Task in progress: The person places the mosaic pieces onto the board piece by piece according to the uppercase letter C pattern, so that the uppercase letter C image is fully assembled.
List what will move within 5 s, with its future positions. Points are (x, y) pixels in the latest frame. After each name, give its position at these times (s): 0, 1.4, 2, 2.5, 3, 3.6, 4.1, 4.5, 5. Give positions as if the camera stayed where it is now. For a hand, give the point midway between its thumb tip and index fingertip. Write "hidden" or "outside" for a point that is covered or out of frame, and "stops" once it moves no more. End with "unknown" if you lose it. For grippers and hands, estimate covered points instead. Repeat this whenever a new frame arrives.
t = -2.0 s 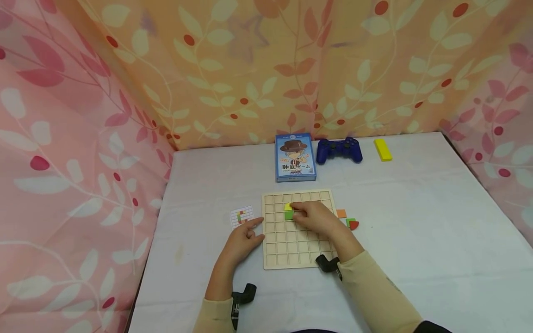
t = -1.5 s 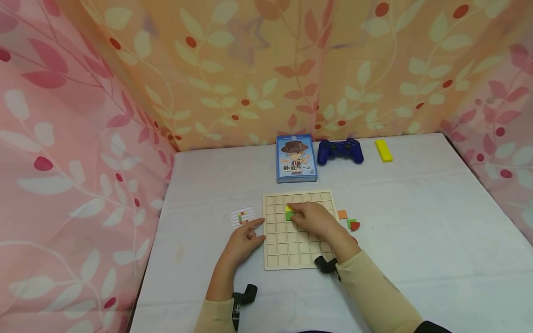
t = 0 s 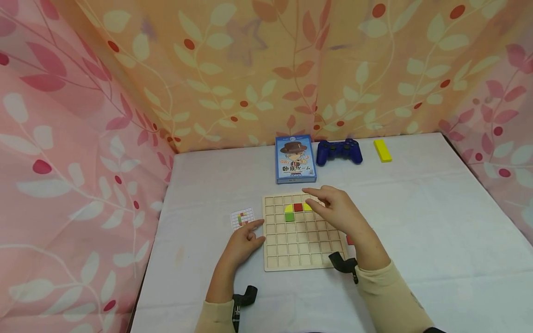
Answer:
green square tile: (350, 223) (350, 223) (350, 223) (352, 224) (352, 223) (354, 219) (355, 210) (351, 202) (336, 195)
right hand: (304, 197) (356, 205) (354, 214) (352, 222) (352, 224) (357, 223) (358, 213) (354, 205) (338, 197)

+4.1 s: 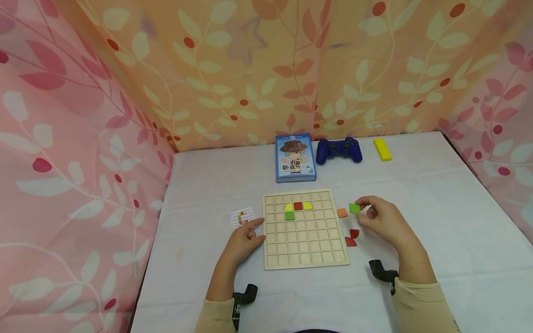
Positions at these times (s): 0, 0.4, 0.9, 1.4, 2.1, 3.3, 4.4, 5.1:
green square tile: (355, 208) (351, 200) (336, 193) (319, 194) (303, 203) (291, 223) stops
right hand: (358, 212) (354, 203) (338, 196) (321, 197) (305, 206) (291, 226) (291, 229) (301, 219)

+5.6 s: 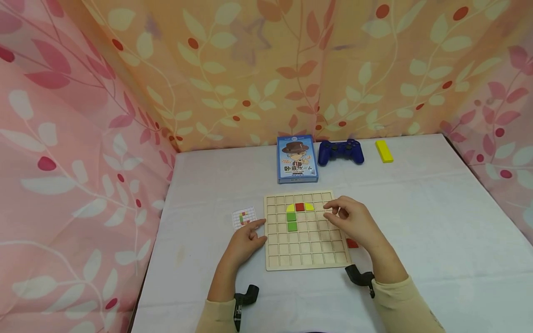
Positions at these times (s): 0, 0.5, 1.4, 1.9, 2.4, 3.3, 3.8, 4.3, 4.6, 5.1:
red quarter-circle tile: (355, 235) (355, 235) (355, 234) (357, 228) (356, 218) (325, 204) (304, 208) (294, 223) (292, 231) (293, 236)
right hand: (324, 213) (347, 218) (354, 238) (358, 233) (358, 221) (329, 208) (308, 212) (296, 226) (295, 234) (295, 239)

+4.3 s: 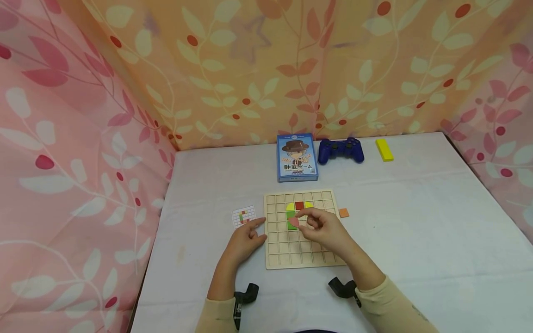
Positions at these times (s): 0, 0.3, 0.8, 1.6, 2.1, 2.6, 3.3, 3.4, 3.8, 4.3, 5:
red quarter-circle tile: (294, 222) (292, 230) (293, 235) stops
right hand: (297, 225) (295, 233) (295, 238) (296, 238) (294, 238) (301, 226) (327, 206) (331, 204) (344, 204) (347, 209) (346, 214)

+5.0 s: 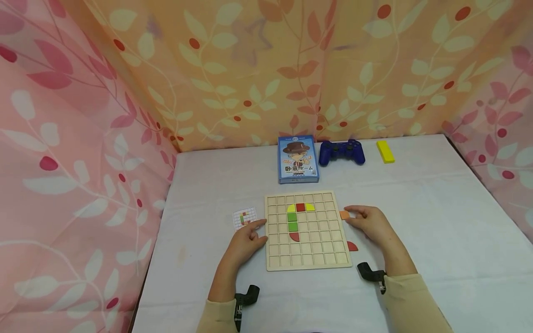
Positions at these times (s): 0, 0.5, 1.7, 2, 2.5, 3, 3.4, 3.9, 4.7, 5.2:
orange square tile: (345, 215) (346, 215) (349, 206) (344, 204) (333, 207) (321, 211) (311, 218) (304, 229) (305, 237) (304, 236)
right hand: (347, 215) (348, 217) (351, 209) (347, 208) (334, 209) (322, 214) (312, 222) (304, 233) (305, 239) (304, 239)

